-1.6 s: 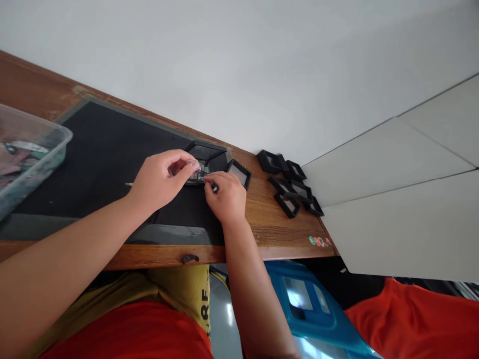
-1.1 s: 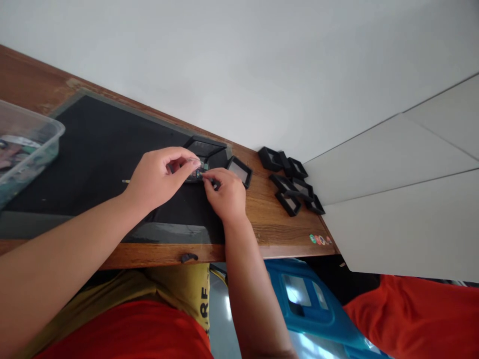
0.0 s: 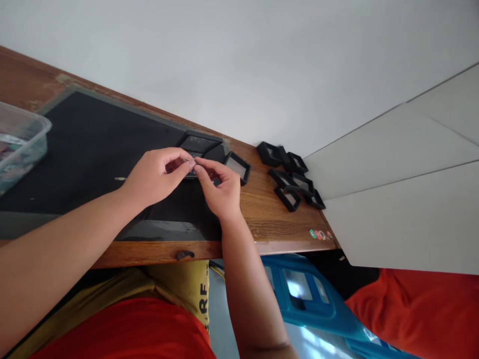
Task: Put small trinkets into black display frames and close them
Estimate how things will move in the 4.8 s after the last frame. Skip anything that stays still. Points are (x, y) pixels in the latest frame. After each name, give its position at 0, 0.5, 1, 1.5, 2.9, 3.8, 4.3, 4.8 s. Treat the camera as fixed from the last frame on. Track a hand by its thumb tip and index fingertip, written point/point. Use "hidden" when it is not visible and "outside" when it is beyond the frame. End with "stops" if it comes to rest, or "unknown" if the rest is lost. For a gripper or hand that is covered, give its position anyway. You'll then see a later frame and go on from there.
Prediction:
small gray-green trinket: (194, 163) (204, 163) (206, 171) (206, 172) (202, 169) (205, 166) (201, 171) (202, 170)
left hand: (194, 162)/(193, 166) (193, 162)/(192, 169) (188, 157)/(187, 163) (183, 147)/(184, 155) (181, 158)/(182, 164) (181, 159)/(182, 163) (179, 157)/(177, 167) (176, 152)/(181, 150)
right hand: (194, 166)/(190, 160) (208, 163)/(203, 161) (211, 174)/(206, 171) (210, 173)/(205, 170) (207, 171)/(210, 171) (208, 165)/(210, 165) (204, 173)/(201, 171) (207, 174)/(200, 170)

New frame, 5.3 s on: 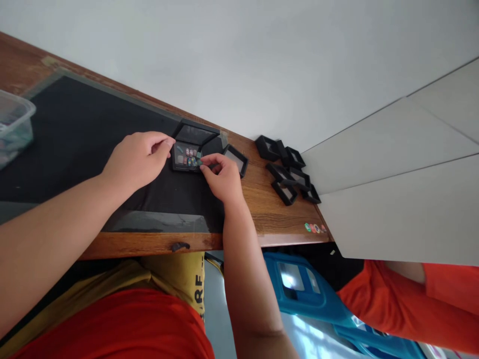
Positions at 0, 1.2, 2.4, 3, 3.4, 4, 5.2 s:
black hinged display frame: (192, 147) (190, 151) (189, 155) (190, 156) (190, 157) (192, 153) (180, 137)
left hand: (170, 143)/(175, 147) (175, 163)/(167, 149) (180, 162)/(167, 139) (181, 162)/(172, 148) (182, 162)/(172, 148) (185, 157)/(167, 140) (183, 142)/(176, 138)
right hand: (201, 166)/(199, 162) (217, 108)/(216, 122) (196, 170)/(205, 145) (194, 179)/(202, 127) (194, 178)/(196, 135) (192, 174)/(198, 137) (176, 166)/(198, 113)

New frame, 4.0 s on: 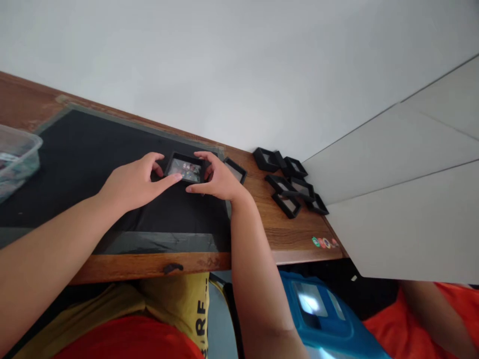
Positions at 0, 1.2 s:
black hinged display frame: (185, 170) (171, 157)
left hand: (178, 173)/(163, 158) (175, 160)/(170, 156)
right hand: (186, 190)/(192, 154) (169, 183)/(190, 132)

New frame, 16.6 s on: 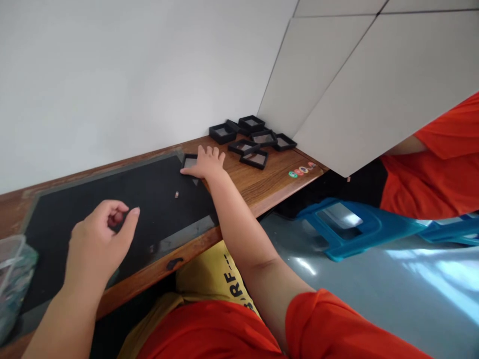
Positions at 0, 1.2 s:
empty black display frame: (192, 165) (144, 171)
right hand: (181, 170)/(199, 146) (142, 178)/(151, 159)

